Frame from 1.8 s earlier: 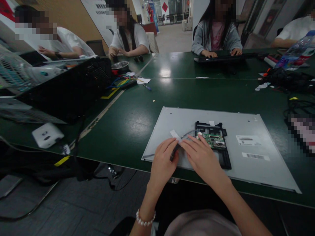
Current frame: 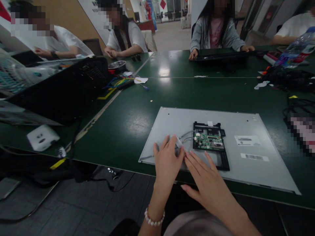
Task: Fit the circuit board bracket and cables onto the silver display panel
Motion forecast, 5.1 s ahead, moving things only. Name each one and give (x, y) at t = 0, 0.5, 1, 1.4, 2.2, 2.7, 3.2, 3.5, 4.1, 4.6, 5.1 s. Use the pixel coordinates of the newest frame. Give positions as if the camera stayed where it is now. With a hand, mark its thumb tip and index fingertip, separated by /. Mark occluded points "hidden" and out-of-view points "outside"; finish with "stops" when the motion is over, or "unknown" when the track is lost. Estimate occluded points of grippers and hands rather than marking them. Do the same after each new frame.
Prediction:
left hand: (181, 148)/(178, 138) (184, 151)/(182, 141) (182, 155)/(179, 144) (182, 161)/(179, 149) (180, 156)/(177, 145) (181, 148)/(177, 138) (180, 147)/(176, 136) stops
right hand: (183, 183)/(182, 159) (232, 174)/(226, 153) (295, 179)/(294, 162) (296, 187)/(297, 172) (285, 179)/(287, 166) (275, 168)/(278, 156) (280, 153)/(283, 142) (273, 145)/(275, 135) (269, 145)/(273, 135) (268, 146)/(273, 135) (266, 145)/(273, 134)

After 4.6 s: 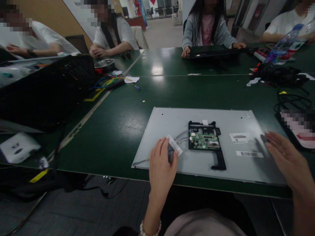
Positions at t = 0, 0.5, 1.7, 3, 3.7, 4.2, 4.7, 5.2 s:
silver display panel: (209, 144) (209, 144) (209, 144) (194, 140) (184, 135) (185, 133) (190, 132) (197, 133)
left hand: (175, 152)/(170, 140) (175, 151)/(170, 139) (175, 150)/(171, 138) (183, 152)/(179, 142) (235, 157)/(239, 146) (253, 160)/(248, 143) (251, 158)/(243, 140) (250, 155)/(239, 139)
right hand: (265, 146)/(269, 134) (263, 145)/(269, 132) (263, 145)/(269, 132) (267, 141)/(274, 126) (255, 145)/(258, 122) (258, 143)/(252, 121) (254, 149)/(247, 125) (256, 154)/(245, 133)

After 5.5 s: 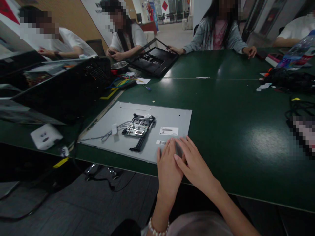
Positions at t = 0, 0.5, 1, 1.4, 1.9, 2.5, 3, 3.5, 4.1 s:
black circuit board bracket with cables: (139, 128) (139, 128) (136, 127) (123, 121) (108, 114) (111, 113) (109, 113) (108, 113) (120, 125)
left hand: (179, 155)/(176, 141) (155, 143)/(151, 132) (143, 131)/(140, 126) (130, 126)/(127, 121) (116, 116)/(110, 116) (115, 117)/(114, 116) (112, 119)/(108, 117) (114, 121)/(110, 116) (123, 130)/(121, 125)
right hand: (176, 157)/(175, 141) (172, 165)/(171, 149) (173, 164)/(171, 149) (174, 163)/(172, 148) (175, 161)/(173, 146) (175, 161)/(173, 146) (173, 163)/(171, 148) unknown

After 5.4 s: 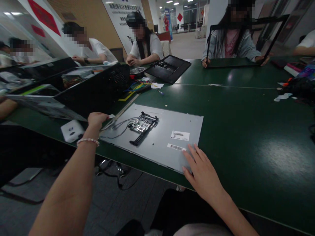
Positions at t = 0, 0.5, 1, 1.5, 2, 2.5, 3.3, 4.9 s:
silver display panel: (157, 136) (157, 136) (157, 136) (157, 136) (161, 137) (162, 137) (166, 139) (174, 143)
right hand: (185, 167)/(183, 152) (186, 167)/(185, 152) (193, 162)/(196, 142) (209, 144)/(210, 134) (213, 145)/(211, 134) (213, 142)/(213, 133) (221, 144)/(223, 133) (220, 150)/(232, 138)

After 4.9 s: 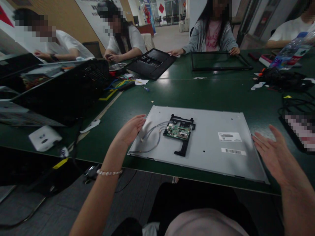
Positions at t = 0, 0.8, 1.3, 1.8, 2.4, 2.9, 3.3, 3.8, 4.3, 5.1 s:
silver display panel: (198, 140) (201, 142) (203, 143) (208, 145) stops
black circuit board bracket with cables: (179, 130) (179, 130) (179, 130) (179, 130) (186, 135) (200, 137) (203, 137) stops
left hand: (144, 120)/(145, 116) (147, 122)/(149, 118) (149, 124)/(150, 119) (165, 140)/(167, 120) (170, 142)/(181, 125) (185, 146)/(194, 127) (189, 147)/(196, 127) (183, 144)/(187, 124) (182, 151)/(184, 125) unknown
right hand: (269, 141)/(271, 127) (274, 145)/(277, 130) (268, 144)/(276, 132) (244, 144)/(259, 128) (194, 150)/(198, 127) (214, 140)/(212, 125) (216, 141)/(214, 127) (218, 138)/(218, 126) (212, 145)/(216, 129) (209, 148)/(213, 131)

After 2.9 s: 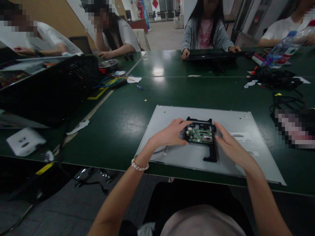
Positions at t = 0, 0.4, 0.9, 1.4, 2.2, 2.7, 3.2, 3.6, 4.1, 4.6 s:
long white tape strip: (78, 128) (78, 128) (78, 128) (78, 128) hidden hidden hidden (99, 121) (105, 120) (105, 120)
left hand: (187, 144)/(194, 124) (191, 144)/(197, 124) (184, 141)/(188, 121) (184, 149)/(185, 122) unknown
right hand: (216, 136)/(213, 122) (217, 137)/(215, 123) (220, 134)/(218, 122) (214, 141)/(216, 125) (212, 145)/(214, 127) (211, 143)/(214, 126) (211, 144)/(213, 127) (210, 145)/(212, 128) (211, 144)/(213, 126) (214, 142)/(215, 125)

